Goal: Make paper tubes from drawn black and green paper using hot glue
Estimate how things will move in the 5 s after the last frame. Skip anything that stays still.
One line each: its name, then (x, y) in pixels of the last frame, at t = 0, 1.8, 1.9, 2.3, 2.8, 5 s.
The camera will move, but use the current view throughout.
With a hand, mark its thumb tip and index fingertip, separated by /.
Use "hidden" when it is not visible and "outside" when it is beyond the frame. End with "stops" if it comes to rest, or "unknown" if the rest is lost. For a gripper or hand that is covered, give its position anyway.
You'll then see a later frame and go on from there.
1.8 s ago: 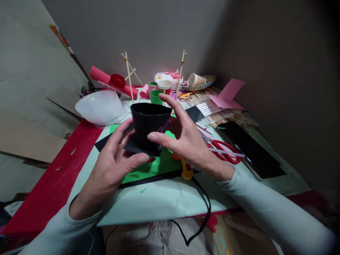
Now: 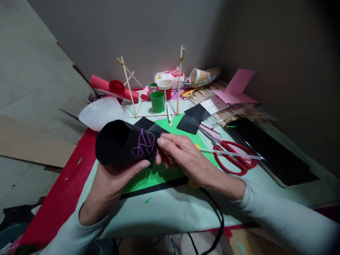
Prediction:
black paper tube with purple drawing: (127, 145) hidden (66, 86) (109, 116) (108, 128) (128, 155)
red-handled scissors: (225, 150) (225, 150) (225, 150) (225, 150) (218, 144) (157, 120)
right hand: (154, 138)/(161, 162) (227, 114)/(225, 118) (227, 131)/(229, 134) (223, 145)/(227, 144) (222, 149)/(225, 147) (168, 150)/(168, 145)

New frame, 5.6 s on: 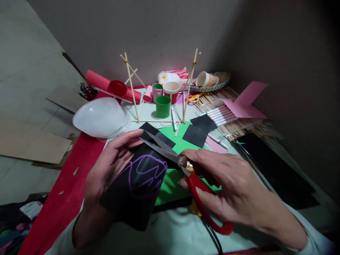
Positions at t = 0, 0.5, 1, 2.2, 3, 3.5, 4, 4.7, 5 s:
black paper tube with purple drawing: (137, 186) (135, 184) (134, 182) (130, 174) (130, 170) (130, 168) (130, 168) (135, 173) (137, 174)
red-handled scissors: (190, 174) (192, 177) (191, 177) (192, 173) (194, 172) (191, 171) (205, 170) (192, 173) (192, 173)
right hand: (187, 179)/(181, 163) (187, 183)/(182, 168) (189, 183)/(183, 165) (183, 177)/(185, 158) (186, 179)/(186, 161) (196, 172)/(192, 167) (185, 174)/(190, 166) (185, 180)/(187, 167) (185, 180)/(187, 170)

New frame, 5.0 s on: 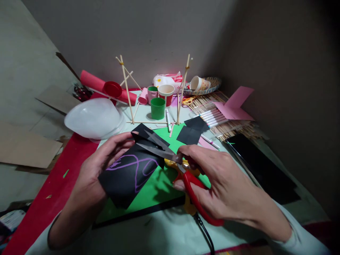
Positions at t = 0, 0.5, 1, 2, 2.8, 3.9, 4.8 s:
red-handled scissors: (182, 169) (181, 170) (182, 172) (180, 174) (180, 174) (192, 173) (185, 172)
left hand: (137, 153)/(132, 136) (136, 152)/(133, 137) (134, 152)/(130, 133) (127, 146)/(128, 134) (133, 149)/(129, 134) (131, 151)/(128, 134) (124, 152)/(124, 132)
right hand: (177, 178)/(180, 169) (181, 177)/(182, 174) (182, 178)/(185, 180) (181, 179)/(185, 184) (179, 178)/(187, 181) (174, 181)/(183, 173) (176, 185)/(183, 176)

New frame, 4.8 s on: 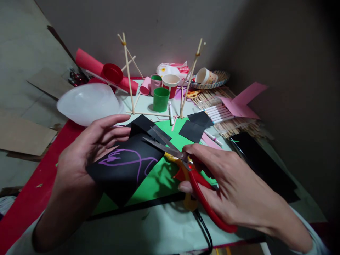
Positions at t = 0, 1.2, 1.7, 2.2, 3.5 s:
black paper tube with purple drawing: (125, 166) (124, 166) (130, 173) (132, 173) (130, 161)
red-handled scissors: (190, 168) (201, 166) (194, 178) (192, 175) (186, 166)
left hand: (125, 141)/(125, 120) (131, 140)/(124, 124) (125, 134)/(128, 126) (132, 140)/(131, 127) (132, 151)/(135, 144)
right hand: (180, 181)/(187, 172) (182, 176)/(191, 167) (182, 190)/(186, 177) (185, 182)/(183, 175) (182, 174)/(181, 162)

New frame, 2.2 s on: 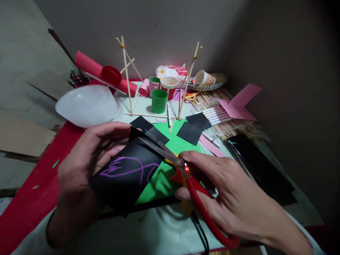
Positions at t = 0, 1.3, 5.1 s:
black paper tube with purple drawing: (126, 174) (126, 162) hidden
red-handled scissors: (188, 176) (182, 168) (186, 168)
left hand: (127, 142)/(127, 129) (128, 152)/(131, 145) unknown
right hand: (180, 184)/(179, 177) (177, 176)/(177, 164) (176, 176)/(186, 173)

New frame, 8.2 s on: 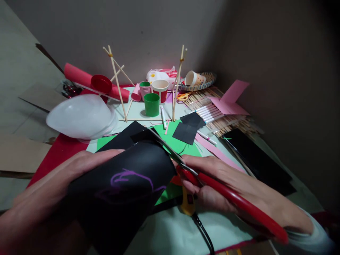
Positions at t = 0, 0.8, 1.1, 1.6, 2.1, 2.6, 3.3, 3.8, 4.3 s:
black paper tube with purple drawing: hidden hidden (130, 175) (127, 171) (109, 168) (105, 166) (128, 183) (146, 195) (152, 169)
red-handled scissors: (199, 176) (184, 170) (184, 172) (183, 173) (189, 173) (205, 157) (202, 137) (186, 146) (200, 133)
right hand: (182, 188)/(188, 192) (172, 180)/(181, 174) (172, 182)/(191, 183) (176, 178)/(183, 182) (170, 189)/(190, 184) (188, 165)/(204, 181) (178, 151)/(183, 136) (160, 172)/(173, 143) (172, 149)/(184, 130)

